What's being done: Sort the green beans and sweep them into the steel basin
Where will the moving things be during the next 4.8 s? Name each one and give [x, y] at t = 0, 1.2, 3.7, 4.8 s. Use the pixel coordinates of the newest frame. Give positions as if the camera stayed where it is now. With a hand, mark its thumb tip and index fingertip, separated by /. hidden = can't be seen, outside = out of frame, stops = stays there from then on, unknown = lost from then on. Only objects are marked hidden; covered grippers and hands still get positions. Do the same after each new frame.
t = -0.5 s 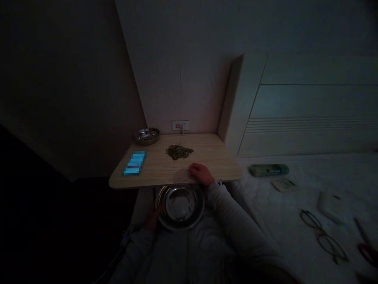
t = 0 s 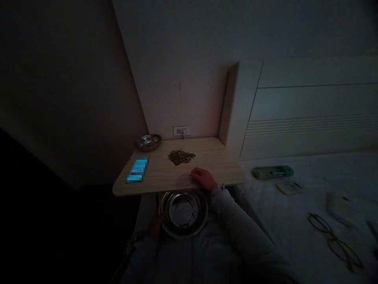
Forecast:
clear plastic semicircular scraper: [185, 180] [185, 179] [196, 155] [197, 159]
right hand: [192, 176]/[190, 177] [193, 175]/[191, 177] [202, 159]/[201, 156] [201, 160]/[201, 158]

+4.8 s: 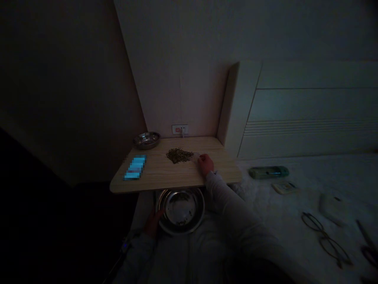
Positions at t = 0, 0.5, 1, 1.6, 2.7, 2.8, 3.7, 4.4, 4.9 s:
clear plastic semicircular scraper: [196, 158] [200, 156] [198, 157] [197, 159] [193, 164] [193, 164] [189, 170] [190, 171] [185, 174]
right hand: [199, 159]/[199, 157] [204, 159]/[205, 156] [203, 160]/[203, 158] [201, 161]/[201, 160] [200, 165]/[199, 164] [200, 165]/[199, 165] [198, 171]/[196, 170] [199, 170]/[196, 170] [194, 175]/[193, 174]

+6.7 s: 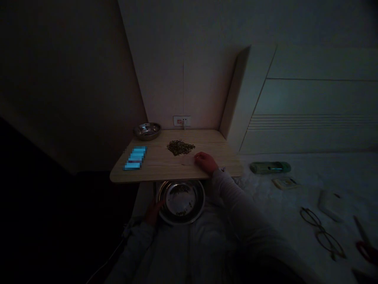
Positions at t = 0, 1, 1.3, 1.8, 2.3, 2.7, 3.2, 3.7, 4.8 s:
clear plastic semicircular scraper: [188, 159] [188, 161] [188, 162] [187, 165] [186, 167] [185, 168] [185, 170] [190, 160] [190, 162]
right hand: [196, 159]/[195, 159] [197, 162]/[195, 162] [197, 162]/[195, 162] [196, 164]/[195, 164] [195, 166]/[193, 165] [194, 167]/[191, 165] [194, 167]/[190, 166] [199, 160]/[197, 159] [200, 161]/[198, 161]

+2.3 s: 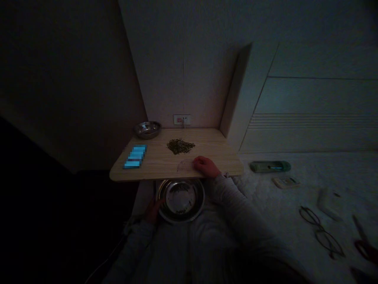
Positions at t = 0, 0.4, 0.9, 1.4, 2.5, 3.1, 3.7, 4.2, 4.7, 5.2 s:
clear plastic semicircular scraper: [185, 166] [184, 167] [185, 168] [190, 159] [190, 161] [191, 161] [191, 161] [191, 161] [189, 163] [189, 167]

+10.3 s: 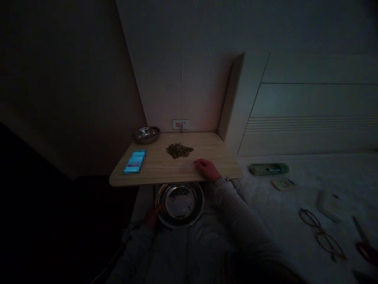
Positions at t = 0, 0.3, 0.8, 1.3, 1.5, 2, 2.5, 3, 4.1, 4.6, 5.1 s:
clear plastic semicircular scraper: [187, 167] [197, 158] [200, 151] [197, 152] [196, 153] [195, 155] [195, 156] [193, 157] [190, 159] stops
right hand: [196, 164]/[193, 164] [204, 157]/[202, 156] [203, 153]/[203, 151] [202, 154]/[202, 152] [202, 155]/[201, 152] [202, 155]/[201, 154] [201, 156]/[201, 155] [201, 157]/[199, 157] [199, 159]/[197, 159] stops

